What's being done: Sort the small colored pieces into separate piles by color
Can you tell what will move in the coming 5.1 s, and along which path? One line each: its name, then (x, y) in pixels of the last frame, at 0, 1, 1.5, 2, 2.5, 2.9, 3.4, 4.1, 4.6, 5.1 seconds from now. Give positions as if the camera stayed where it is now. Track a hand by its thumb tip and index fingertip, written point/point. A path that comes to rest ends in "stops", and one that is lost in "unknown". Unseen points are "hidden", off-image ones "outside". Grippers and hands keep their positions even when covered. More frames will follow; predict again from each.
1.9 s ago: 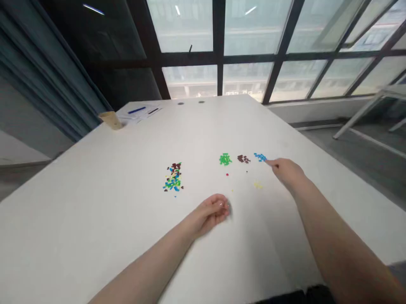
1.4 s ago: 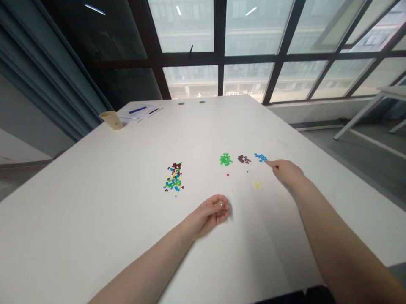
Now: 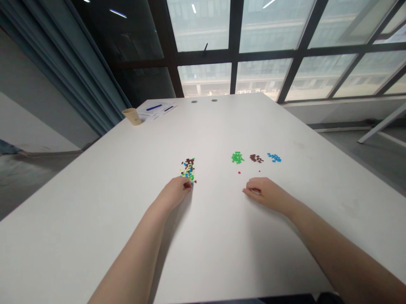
small blue piece: (191, 184) (223, 190) (227, 197) (231, 200) (231, 200) (232, 197) (279, 161) stops
left hand: (189, 189)/(193, 190) (222, 190)/(220, 186) (229, 198)/(227, 197) (231, 200)/(232, 200) (232, 199)/(236, 199) (232, 196)/(235, 199) (228, 193)/(229, 195) (210, 176)/(209, 179) (213, 178)/(212, 182) (214, 180)/(214, 183)
right hand: (245, 190)/(256, 197) (242, 191)/(251, 199) (240, 199)/(234, 194) (235, 202)/(229, 197) (236, 201)/(229, 198) (237, 196)/(232, 195) (280, 163)/(280, 162) (288, 165)/(279, 162) (284, 164)/(277, 161) (282, 163)/(278, 162)

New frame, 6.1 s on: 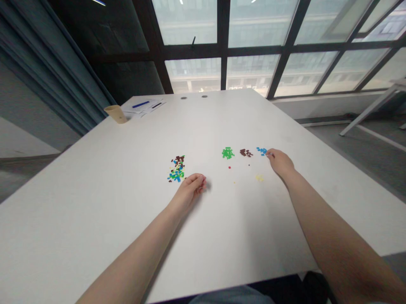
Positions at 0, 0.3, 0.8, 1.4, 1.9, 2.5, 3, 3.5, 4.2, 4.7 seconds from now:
small blue piece: hidden hidden hidden hidden hidden hidden (176, 176) (218, 191) (226, 185) (271, 149)
left hand: (206, 177)/(205, 180) (199, 174)/(199, 177) (194, 170)/(194, 173) (194, 170)/(193, 173) (183, 166)/(184, 168) (179, 183)/(182, 181) (173, 181)/(180, 180) (218, 194)/(216, 184) (223, 198)/(219, 190) (222, 199)/(220, 194)
right hand: (269, 155)/(266, 156) (273, 155)/(269, 156) (273, 159)/(267, 157) (274, 159)/(267, 157) (275, 160)/(270, 157) (259, 165)/(257, 168) (232, 189)/(229, 193) (225, 195)/(221, 191) (231, 187)/(227, 188) (272, 150)/(270, 150)

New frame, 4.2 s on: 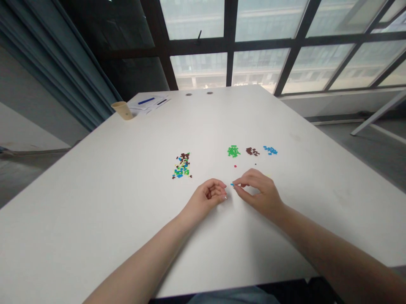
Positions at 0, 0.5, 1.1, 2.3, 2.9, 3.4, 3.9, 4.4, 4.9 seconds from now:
small blue piece: (232, 184) (279, 147) (277, 152) (275, 154) hidden hidden hidden hidden hidden
blue rectangular brick: hidden hidden hidden hidden (179, 175) (192, 171) (221, 189) (237, 199) (237, 200)
left hand: (229, 197)/(225, 189) (228, 198)/(225, 192) (226, 198)/(225, 193) (196, 173)/(197, 172) (178, 179)/(180, 177) (192, 173)/(192, 174) (219, 189)/(219, 191) (220, 185)/(218, 190) (226, 201)/(229, 203)
right hand: (237, 186)/(234, 187) (280, 149)/(278, 148) (282, 155)/(276, 153) (279, 158)/(276, 160) (242, 195)/(245, 200) (241, 196)/(243, 200) (241, 195)/(240, 200) (241, 192)/(239, 197) (243, 198)/(240, 201)

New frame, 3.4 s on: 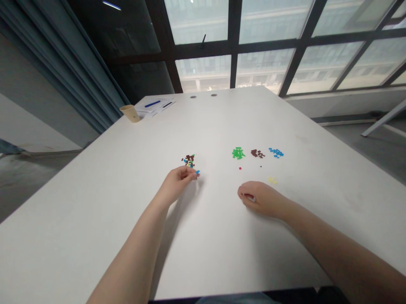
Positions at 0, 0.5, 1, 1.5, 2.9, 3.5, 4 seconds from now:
blue rectangular brick: (197, 172) (226, 191) (242, 201) (243, 203) (231, 194) (238, 187) (282, 157)
left hand: (197, 174)/(197, 176) (225, 191)/(225, 193) (226, 187)/(223, 192) (231, 203)/(234, 205) (231, 198)/(229, 195) stops
right hand: (246, 198)/(248, 203) (247, 198)/(245, 202) (246, 194)/(245, 199) (248, 200)/(245, 203) (237, 198)/(235, 192) (244, 186)/(240, 184) (284, 159)/(285, 159)

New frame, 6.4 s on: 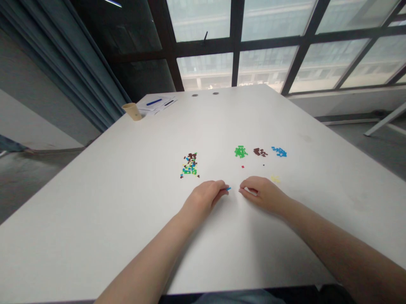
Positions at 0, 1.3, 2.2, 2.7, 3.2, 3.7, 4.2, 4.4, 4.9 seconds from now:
thin blue piece: (228, 188) (242, 186) (285, 154) hidden hidden hidden hidden hidden hidden
small brown piece: (181, 177) (181, 177) (181, 177) (181, 177) (183, 173) (185, 174) (195, 167) (219, 181) (228, 189)
left hand: (226, 193)/(227, 189) (205, 180)/(208, 177) (178, 177)/(179, 174) (179, 177)/(182, 173) (183, 177)/(185, 176) (186, 176)/(186, 177) (196, 170)/(196, 168) (217, 181)/(215, 177) (226, 193)/(227, 186)
right hand: (241, 190)/(241, 193) (244, 189)/(241, 189) (288, 155)/(290, 156) (264, 162)/(262, 167) (244, 186)/(245, 193) (242, 192)/(244, 198) stops

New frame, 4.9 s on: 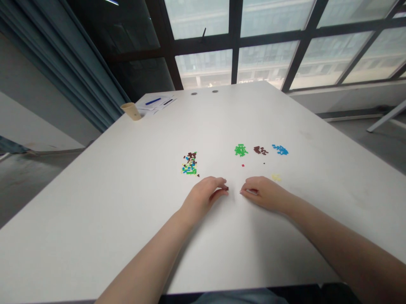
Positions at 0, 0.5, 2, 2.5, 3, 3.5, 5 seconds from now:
small brown piece: (227, 188) (228, 190) (270, 152) hidden hidden hidden hidden
small brown piece: (199, 176) (199, 176) hidden (198, 178) (205, 168) (224, 186) (267, 154)
left hand: (226, 193)/(227, 185) (226, 193)/(228, 187) (200, 170)/(201, 164) (198, 177)/(199, 172) (206, 168)/(206, 169) (215, 179)/(220, 183) (228, 182)/(228, 185)
right hand: (242, 192)/(245, 197) (243, 192)/(242, 197) (274, 151)/(271, 152) (244, 209)/(254, 211) (243, 205)/(254, 207) (243, 206)/(255, 208) (270, 156)/(268, 155)

